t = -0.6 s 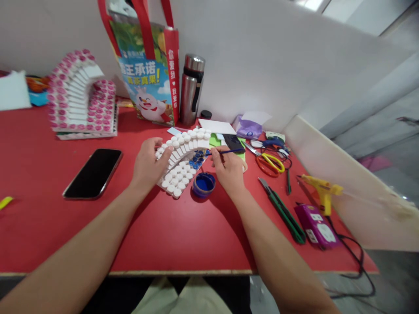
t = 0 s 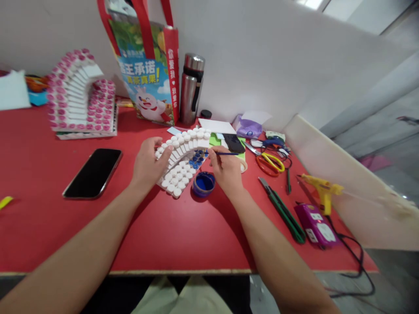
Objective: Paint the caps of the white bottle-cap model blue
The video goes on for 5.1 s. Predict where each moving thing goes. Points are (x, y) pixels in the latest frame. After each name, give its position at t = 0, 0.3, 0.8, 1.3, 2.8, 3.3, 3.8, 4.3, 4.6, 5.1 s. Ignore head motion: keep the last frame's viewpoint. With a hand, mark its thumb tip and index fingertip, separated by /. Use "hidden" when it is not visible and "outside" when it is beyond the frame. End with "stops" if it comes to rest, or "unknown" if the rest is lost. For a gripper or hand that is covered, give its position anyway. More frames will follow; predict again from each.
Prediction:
thin blue paintbrush: (223, 154) (221, 153) (221, 153) (222, 152) (229, 155) (226, 155) (241, 151) (243, 152) (246, 152) (221, 152)
right hand: (209, 149)/(206, 154) (210, 149)/(207, 155) (210, 149)/(207, 155) (210, 149)/(206, 155) (218, 153)/(217, 169) (215, 153)/(217, 170) (231, 147)/(226, 163) (230, 149)/(226, 163) (233, 147)/(228, 162) (210, 148)/(208, 153)

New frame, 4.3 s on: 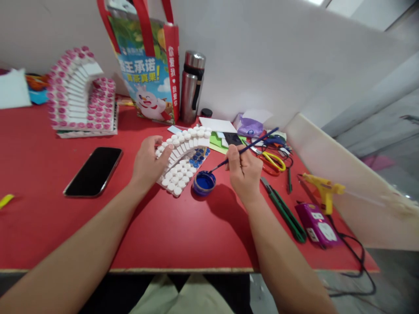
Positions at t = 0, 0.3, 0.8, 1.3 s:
thin blue paintbrush: (244, 150) (246, 150) (222, 150) (221, 151)
right hand: (230, 147)/(226, 161) (233, 145)/(228, 160) (211, 146)/(208, 151) (209, 147)/(206, 151)

